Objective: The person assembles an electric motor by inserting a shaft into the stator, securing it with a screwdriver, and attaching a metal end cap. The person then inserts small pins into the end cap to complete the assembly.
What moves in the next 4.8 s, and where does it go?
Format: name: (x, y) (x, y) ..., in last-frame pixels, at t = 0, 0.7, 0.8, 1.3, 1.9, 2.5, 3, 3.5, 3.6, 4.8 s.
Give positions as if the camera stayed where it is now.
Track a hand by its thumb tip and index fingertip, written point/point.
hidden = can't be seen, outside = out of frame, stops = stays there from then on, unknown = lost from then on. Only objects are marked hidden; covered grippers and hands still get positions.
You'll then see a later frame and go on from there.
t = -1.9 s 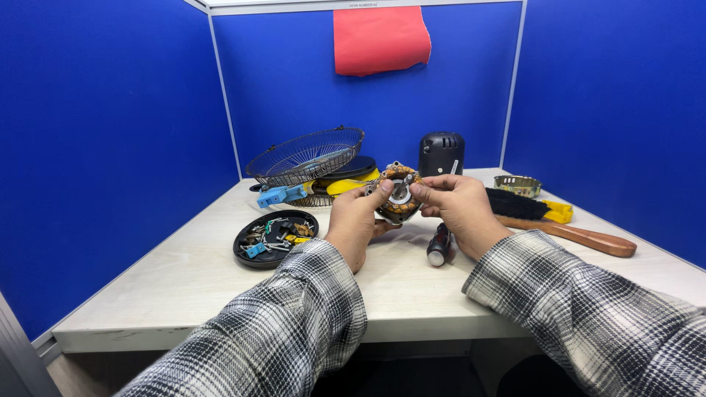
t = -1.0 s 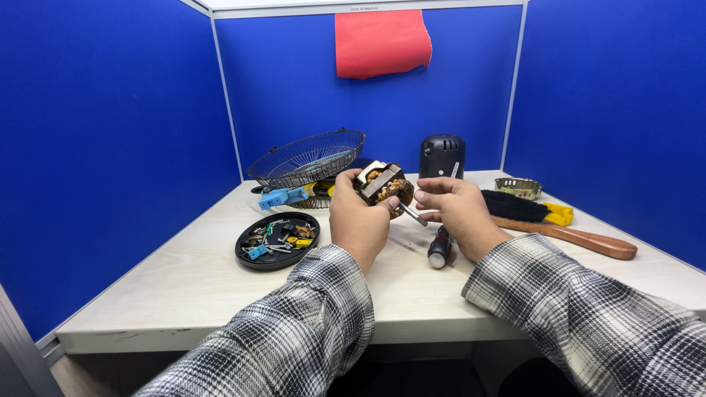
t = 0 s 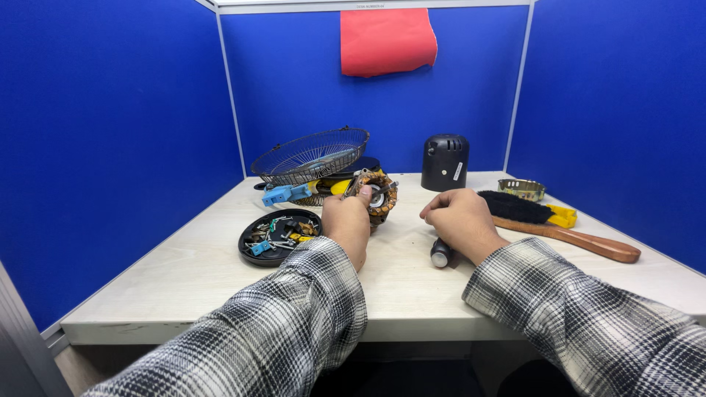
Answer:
copper-wound motor stator with shaft: (374, 196) (296, 172) (293, 172) (298, 174) (354, 191) (360, 197) stops
small tan pronged washer: hidden hidden hidden hidden (411, 178) (412, 191) (409, 193) (401, 195) (397, 195) (383, 196)
left hand: (367, 189)/(352, 201) (292, 162)/(289, 176) (290, 163)/(283, 179) (292, 160)/(289, 176) (363, 184)/(331, 189) (372, 192)/(335, 197) (372, 194)/(336, 197) (372, 194)/(336, 197) (370, 192)/(336, 197) (364, 192)/(333, 199)
right hand: (431, 218)/(426, 220) (318, 236)/(303, 218) (306, 240)/(296, 230) (313, 227)/(320, 219) (417, 171)/(412, 171) (419, 188)/(414, 186) (417, 191)/(412, 189) (408, 208)/(410, 193) (403, 210)/(404, 196) (388, 190)/(391, 185)

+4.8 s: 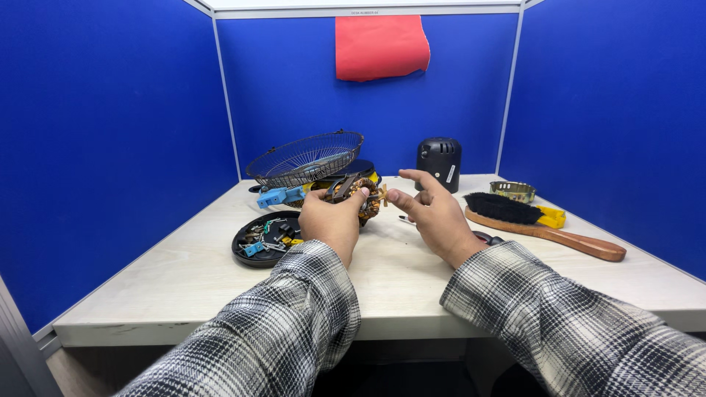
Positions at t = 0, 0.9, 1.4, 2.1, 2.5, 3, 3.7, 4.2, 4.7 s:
right hand: (388, 189)/(391, 184) (413, 180)/(402, 228) (403, 183)/(410, 230) (395, 186)/(391, 223) (392, 189)/(393, 227) (390, 194)/(388, 186) (382, 211)/(381, 197) (373, 229)/(392, 197) (368, 233)/(393, 228)

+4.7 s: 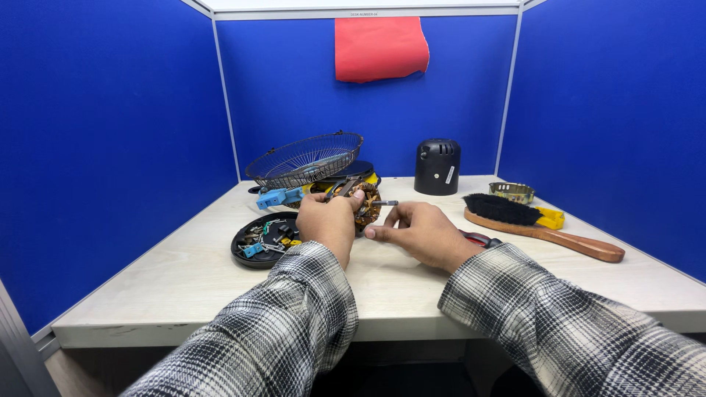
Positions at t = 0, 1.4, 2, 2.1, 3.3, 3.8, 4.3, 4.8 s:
right hand: (365, 234)/(391, 229) (436, 161)/(406, 173) (393, 194)/(379, 206) (393, 194)/(378, 207) (388, 192)/(374, 208) (385, 198)/(373, 205) (389, 199)/(380, 209) (385, 199)/(385, 212)

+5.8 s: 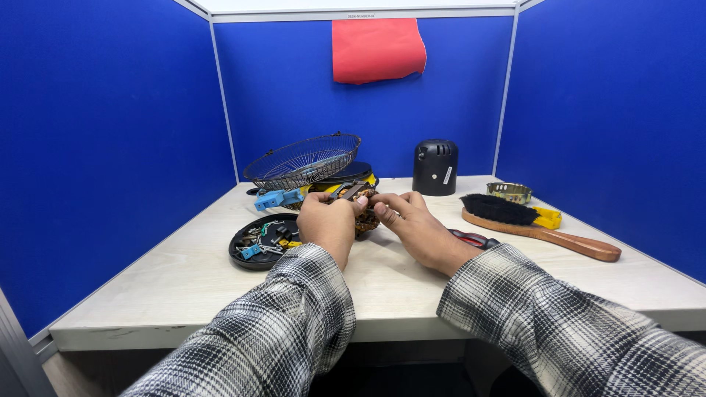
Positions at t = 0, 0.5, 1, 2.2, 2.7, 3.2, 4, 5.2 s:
right hand: (382, 206)/(376, 202) (385, 201)/(372, 202) (383, 196)/(389, 206) (382, 208)/(378, 203) (381, 206)/(383, 213) (382, 211)/(376, 204) (383, 212)/(378, 206) (382, 214)/(382, 221)

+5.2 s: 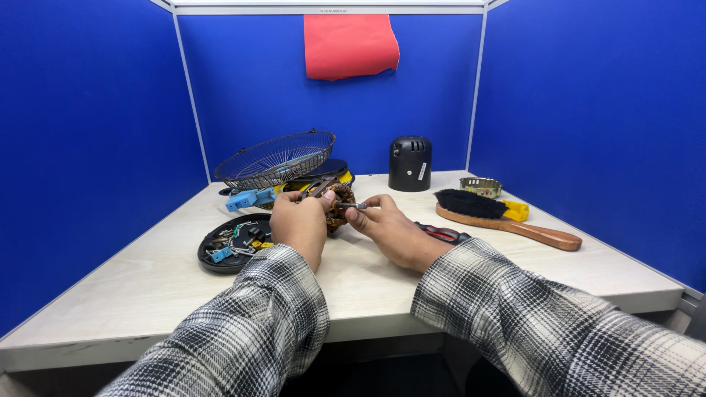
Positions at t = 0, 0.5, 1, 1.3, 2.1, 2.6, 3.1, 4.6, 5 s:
copper-wound motor stator with shaft: (330, 203) (333, 205) (335, 206) (338, 198) (337, 193) (331, 185) (333, 183) (337, 197) (337, 196)
left hand: (329, 194)/(305, 199) (334, 197)/(306, 198) (346, 204)/(309, 198) (347, 206)/(312, 192) (348, 212)/(322, 189) (348, 202)/(316, 181) (348, 197)/(317, 177) (344, 197)/(327, 186) (344, 196)/(322, 189)
right hand: (352, 210)/(354, 217) (359, 208)/(362, 212) (366, 214)/(372, 236) (370, 207)/(373, 230) (369, 209)/(373, 232) (372, 207)/(374, 224) (376, 200)/(373, 222) (362, 198)/(376, 228) (361, 203)/(378, 224)

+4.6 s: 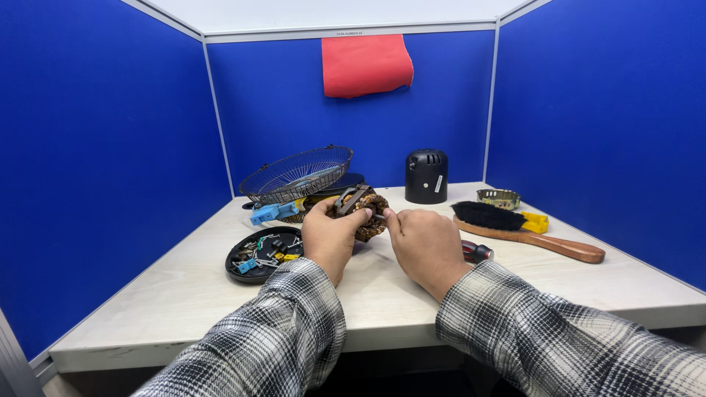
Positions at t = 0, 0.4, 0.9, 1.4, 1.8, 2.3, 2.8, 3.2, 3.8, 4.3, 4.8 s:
left hand: (368, 210)/(350, 200) (368, 210)/(346, 202) (369, 214)/(343, 205) (369, 212)/(345, 200) (365, 213)/(340, 201) (363, 213)/(339, 202) (364, 214)/(339, 201) (371, 217)/(346, 201) (375, 216)/(342, 192) (366, 209)/(341, 206) (374, 204)/(366, 214)
right hand: (385, 212)/(399, 241) (385, 217)/(401, 237) (384, 224)/(402, 237) (392, 208)/(398, 249) (382, 220)/(397, 236) (381, 222)/(399, 238) (383, 222)/(396, 235) (384, 220)/(397, 239) (384, 225)/(397, 236) (407, 201)/(418, 218) (472, 192)/(472, 196)

